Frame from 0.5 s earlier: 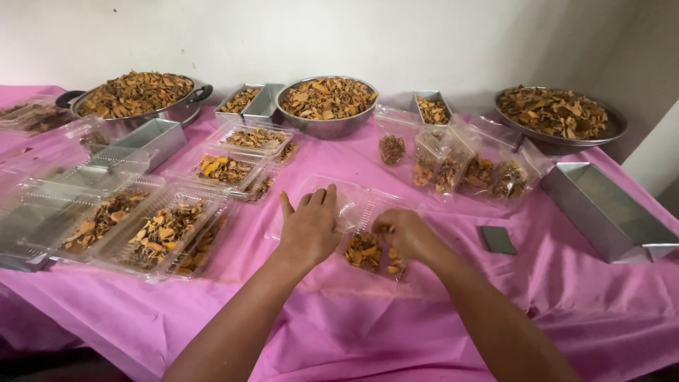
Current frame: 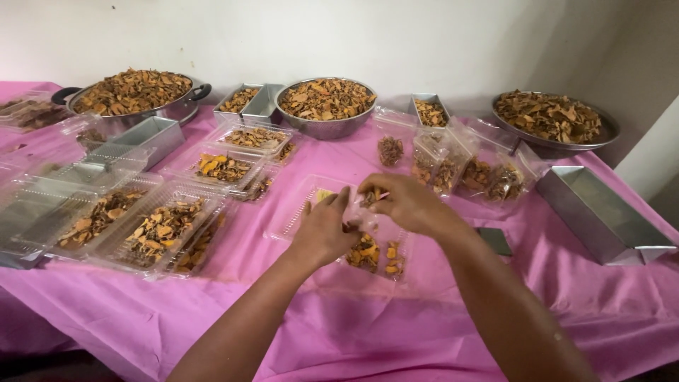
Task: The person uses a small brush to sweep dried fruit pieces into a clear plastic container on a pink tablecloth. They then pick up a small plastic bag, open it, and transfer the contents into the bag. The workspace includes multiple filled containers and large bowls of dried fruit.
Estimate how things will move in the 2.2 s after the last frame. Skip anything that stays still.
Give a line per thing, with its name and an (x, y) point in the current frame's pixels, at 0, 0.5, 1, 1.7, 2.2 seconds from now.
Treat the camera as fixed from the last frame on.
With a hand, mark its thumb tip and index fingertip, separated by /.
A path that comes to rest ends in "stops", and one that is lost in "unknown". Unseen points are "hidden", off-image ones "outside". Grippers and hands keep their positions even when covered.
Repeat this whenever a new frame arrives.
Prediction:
small clear plastic bag: (359, 215) (358, 215) (337, 203) (354, 213) (364, 215)
pinch of dried fruit pieces: (370, 196) (357, 222) (333, 207) (351, 214) (363, 219)
pinch of dried fruit pieces: hidden hidden hidden (374, 206) (384, 191)
left hand: (354, 233)/(346, 189) (371, 235)/(356, 184) (348, 220)/(334, 170) (339, 221)/(345, 189) (361, 233)/(354, 184)
right hand: (371, 216)/(360, 199) (375, 195)/(364, 180) (368, 256)/(358, 232) (370, 217)/(360, 203) (378, 210)/(368, 188)

